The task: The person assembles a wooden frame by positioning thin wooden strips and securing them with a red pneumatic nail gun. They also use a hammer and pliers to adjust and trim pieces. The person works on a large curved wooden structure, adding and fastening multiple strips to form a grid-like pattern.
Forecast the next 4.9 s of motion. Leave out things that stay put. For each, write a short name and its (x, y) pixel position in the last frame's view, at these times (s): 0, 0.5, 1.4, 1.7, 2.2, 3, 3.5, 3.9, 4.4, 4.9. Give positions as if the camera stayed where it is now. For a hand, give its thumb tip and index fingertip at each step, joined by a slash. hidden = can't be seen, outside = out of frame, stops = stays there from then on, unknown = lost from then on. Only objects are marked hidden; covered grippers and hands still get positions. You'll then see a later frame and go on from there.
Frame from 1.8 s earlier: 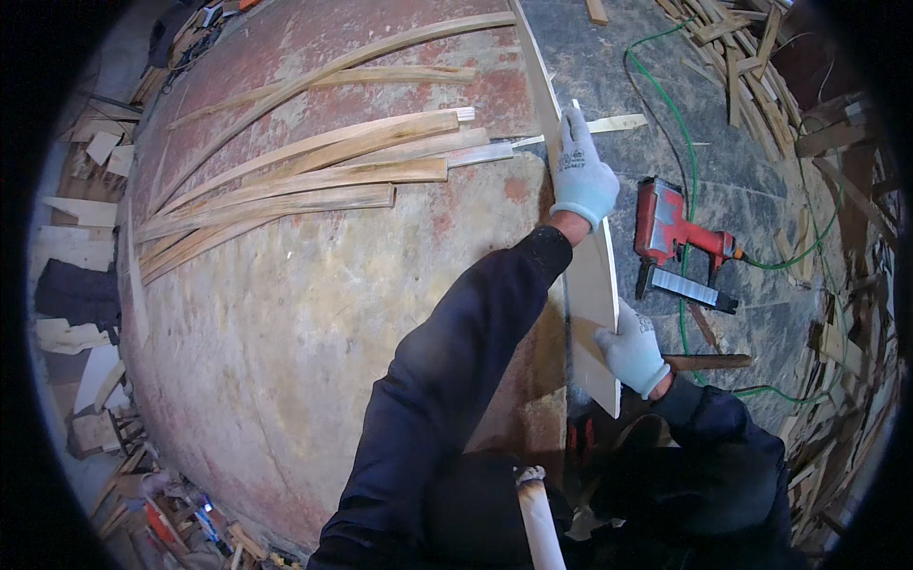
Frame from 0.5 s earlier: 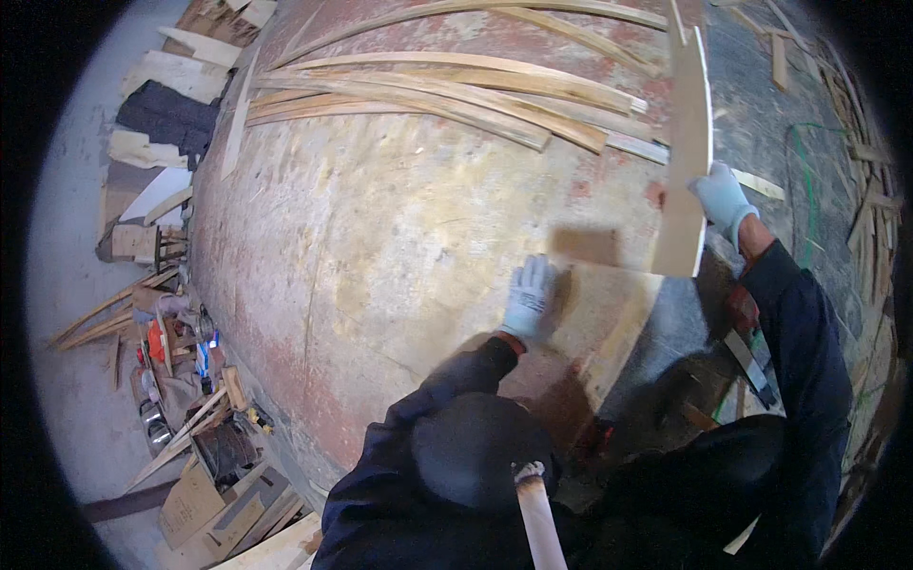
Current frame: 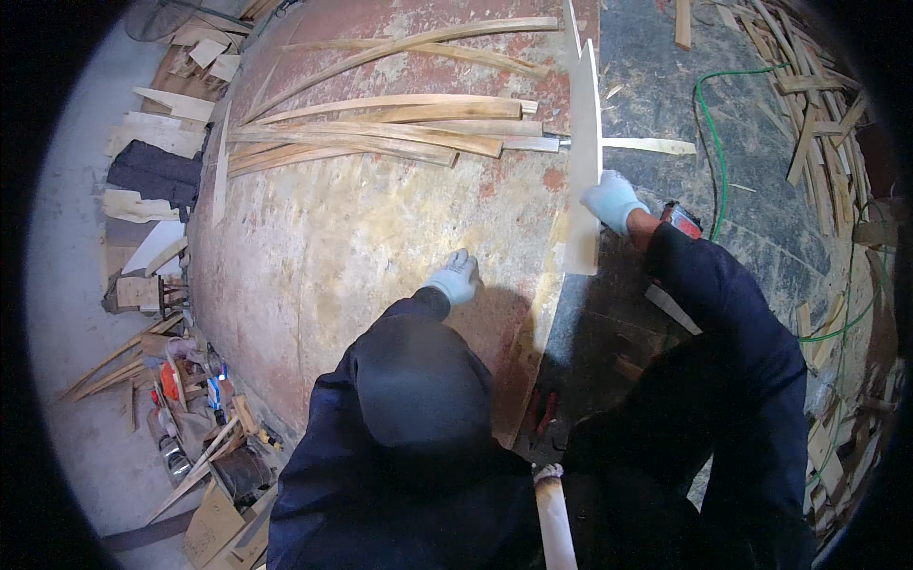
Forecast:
notched plywood board: (585, 128) (559, 131) (537, 106) (534, 108) (534, 121) (521, 156) stops
wide pale wooden strip: (335, 140) (335, 140) (335, 140) (325, 136) (328, 138) (383, 100) (385, 102) (391, 97) (394, 98) (399, 97)
left hand: (477, 282)/(474, 266) (490, 255)/(482, 251) (452, 162)/(457, 140) (445, 160)/(448, 141) (446, 167)/(445, 159) (509, 95)/(512, 91) (525, 104)/(520, 106) (527, 106)/(536, 108) (533, 108)/(526, 111) (526, 113)/(514, 117)
right hand: (585, 189)/(597, 188) (545, 181)/(558, 185) (534, 189)/(545, 191) (532, 186)/(539, 182) (526, 202)/(542, 204) (484, 290)/(509, 260) (486, 233)/(518, 209) (490, 239)/(518, 216) (477, 245)/(512, 222) (473, 244)/(511, 220)

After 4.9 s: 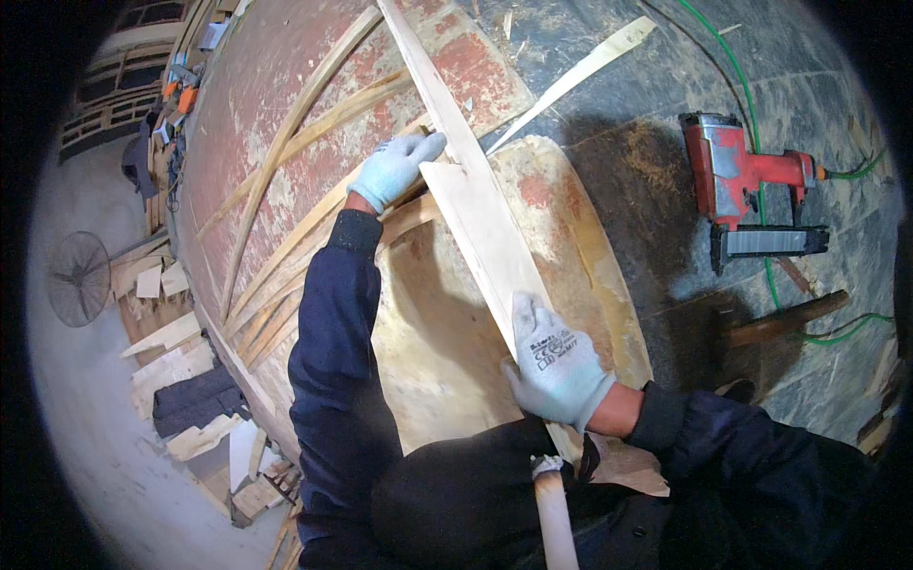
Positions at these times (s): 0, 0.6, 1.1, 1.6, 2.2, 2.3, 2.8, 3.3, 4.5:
red pneumatic nail gun: (742, 178) (742, 178) (739, 175) (746, 201) (604, 148) (600, 152) (596, 152) (587, 146) (587, 141)
wide pale wooden strip: (307, 228) (310, 228) (323, 213) (305, 234) stops
left hand: (439, 141)/(431, 152) (441, 140)/(432, 154) (440, 138)/(439, 149) (451, 133)/(441, 149) (446, 137)/(436, 150) (445, 136)/(437, 151) (444, 135)/(436, 151) (420, 143)/(430, 123) (390, 154)/(389, 143)
right hand: (509, 364)/(530, 297) (504, 364)/(529, 295) (755, 168)/(750, 134) (772, 202)/(769, 174) (613, 161)/(624, 181) (605, 166)/(610, 184) (606, 165)/(593, 175) (599, 159)/(589, 170) (595, 150)/(576, 163)

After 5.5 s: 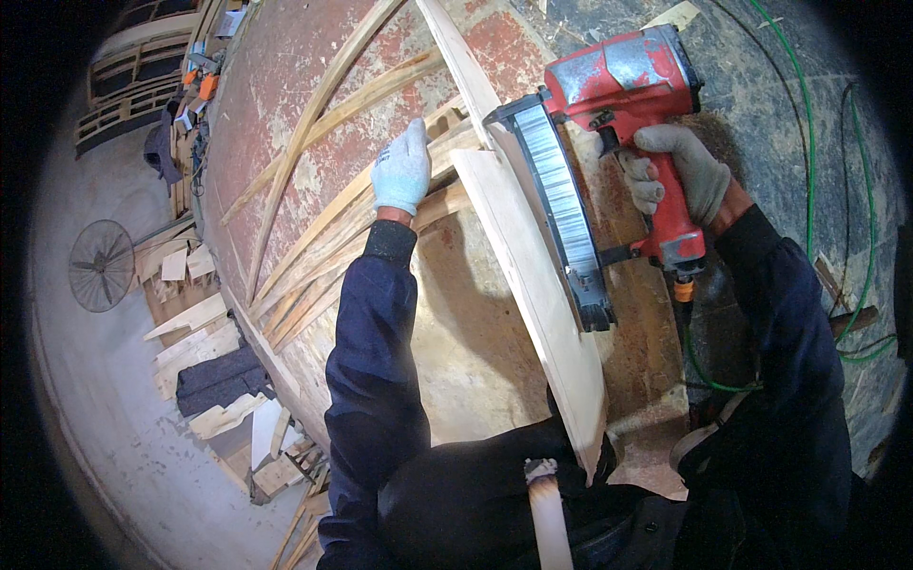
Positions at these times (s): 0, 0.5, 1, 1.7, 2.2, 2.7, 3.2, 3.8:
notched plywood board: (504, 208) (504, 208) (504, 208) (512, 123) (528, 104) (579, 127) (528, 98) (545, 181)
red pneumatic nail gun: (628, 125) (670, 116) (655, 139) (599, 273) stops
wide pale wooden strip: (331, 217) (334, 225) (340, 161) stops
thin tan wooden strip: (321, 264) (321, 264) (321, 264) (321, 264) (327, 280) (264, 344) (332, 368) (361, 347)
left hand: (418, 140)/(417, 125) (421, 139)/(420, 122) (380, 185)/(383, 181) (339, 189)/(346, 176) (438, 233)/(420, 213) (365, 305)/(332, 277) (578, 378)/(536, 339) (544, 325)/(526, 283)
right hand: (641, 134)/(616, 145) (679, 118)/(668, 124) (673, 124)/(678, 108) (511, 120)/(511, 99) (532, 113)/(529, 101) (548, 99)/(546, 91) (523, 122)/(534, 125) (613, 292)/(640, 281)

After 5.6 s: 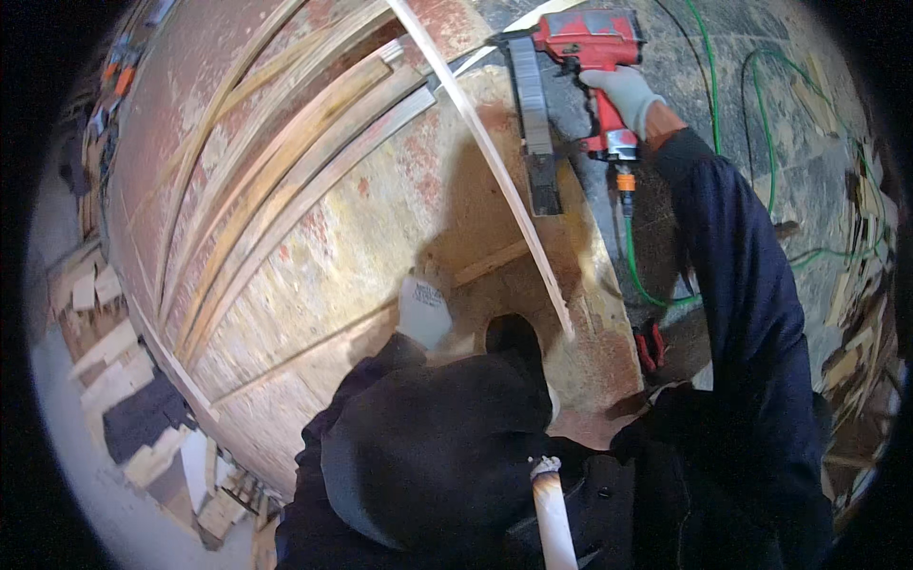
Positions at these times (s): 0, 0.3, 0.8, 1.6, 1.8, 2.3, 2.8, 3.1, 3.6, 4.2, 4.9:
notched plywood board: (468, 114) (468, 114) (468, 114) (468, 114) (468, 114) (468, 114) (468, 114) (468, 114) (473, 204) (497, 209) (532, 245)
red pneumatic nail gun: (588, 68) (677, 111) (677, 184) (683, 186) (684, 184) (687, 184) (702, 213) (697, 251) (657, 281) (619, 291) (634, 279)
thin tan wooden strip: (374, 313) (369, 329) (372, 373) (392, 362) (396, 357) (401, 358) (406, 367) (411, 449) stops
left hand: (436, 294)/(435, 271) (455, 284)/(444, 265) (451, 319)/(440, 302) (461, 304)/(445, 286) (452, 304)/(444, 287) (448, 299)/(443, 278) (448, 301)/(440, 276) (469, 259)/(454, 228) (514, 239)/(486, 235) (514, 251)/(495, 240) (502, 252)/(490, 233)
right hand: (582, 75)/(587, 83) (678, 126)/(687, 134) (684, 201)/(687, 201) (688, 195)/(690, 204) (689, 195)/(690, 203) (690, 195)/(687, 199) (706, 226)/(709, 236) (704, 266)/(707, 278) (663, 302)/(667, 309) (624, 319)/(620, 316) (642, 297)/(645, 302)

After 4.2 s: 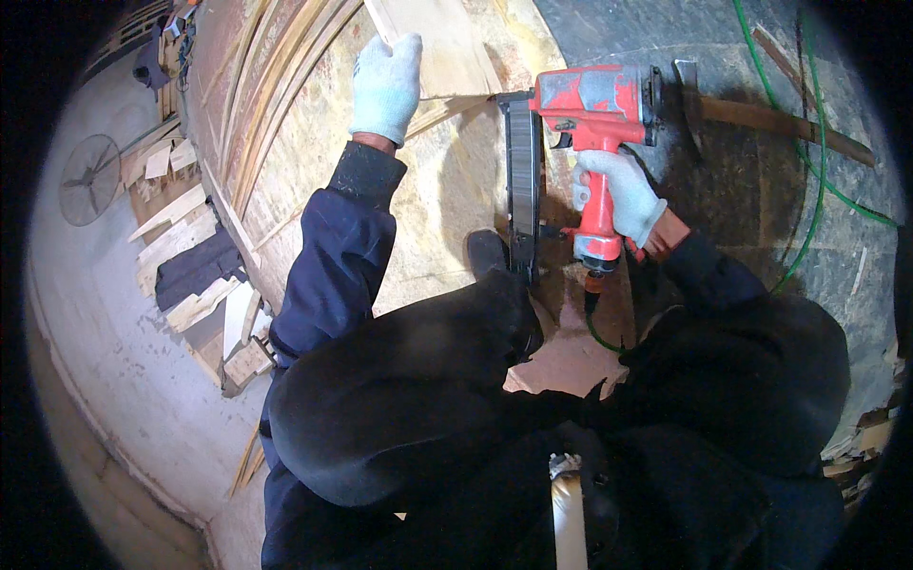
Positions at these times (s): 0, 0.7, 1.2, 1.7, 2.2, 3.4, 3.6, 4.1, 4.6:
notched plywood board: (434, 28) (432, 44) (411, 37) (411, 37) (411, 37) (416, 29) stops
red pneumatic nail gun: (588, 131) (606, 120) (611, 118) (614, 120) (613, 119) (604, 111) (606, 108) stops
thin tan wooden strip: (292, 218) (292, 218) (365, 165) (372, 156) (333, 190) stops
left hand: (419, 48)/(410, 45) (412, 52)/(411, 42) (480, 117)/(454, 103) (492, 101)/(468, 84) (344, 80)/(357, 66) (413, 57)/(412, 48) stops
right hand: (582, 160)/(581, 158) (608, 136)/(615, 147) (613, 139)/(627, 159) (615, 141)/(627, 160) (614, 142)/(625, 158) (608, 132)/(619, 149) (609, 127)/(619, 143) stops

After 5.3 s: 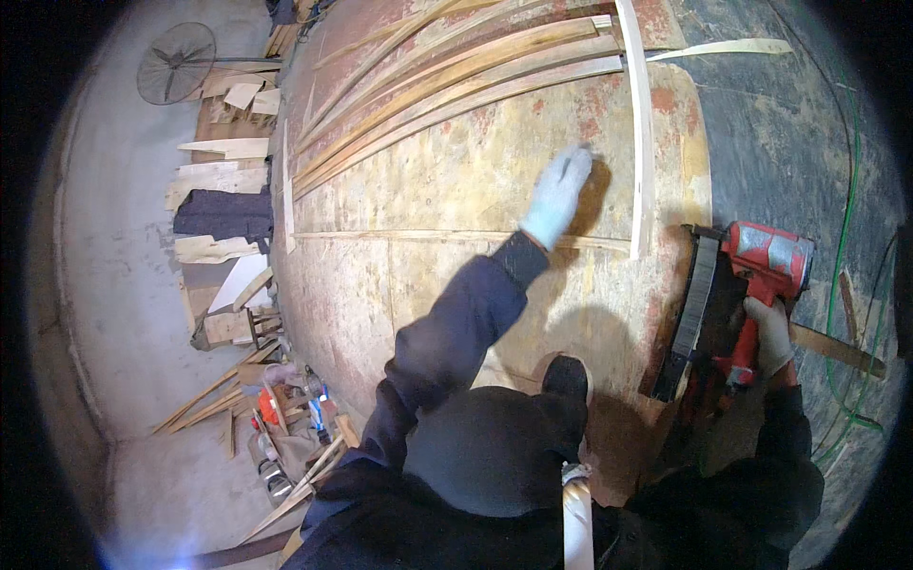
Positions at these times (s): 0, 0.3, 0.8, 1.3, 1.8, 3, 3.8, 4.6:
wooden strip with a knot: (442, 101) (442, 101) (441, 95) (435, 104) (421, 146) (405, 185) (379, 201) (358, 320)
left hand: (584, 159)/(584, 145) (552, 95)/(536, 80) (557, 58)/(547, 52) (565, 71)/(546, 57) (548, 136)/(539, 114) (547, 206)/(544, 175) (539, 206)/(536, 191) (403, 289)/(405, 269)
right hand: (751, 300)/(746, 299) (749, 304)/(751, 295) (750, 306)/(748, 296) (753, 306)/(750, 300) (759, 301)/(756, 295) (759, 300)/(757, 296) (815, 289)/(812, 272) (607, 451)/(589, 396)

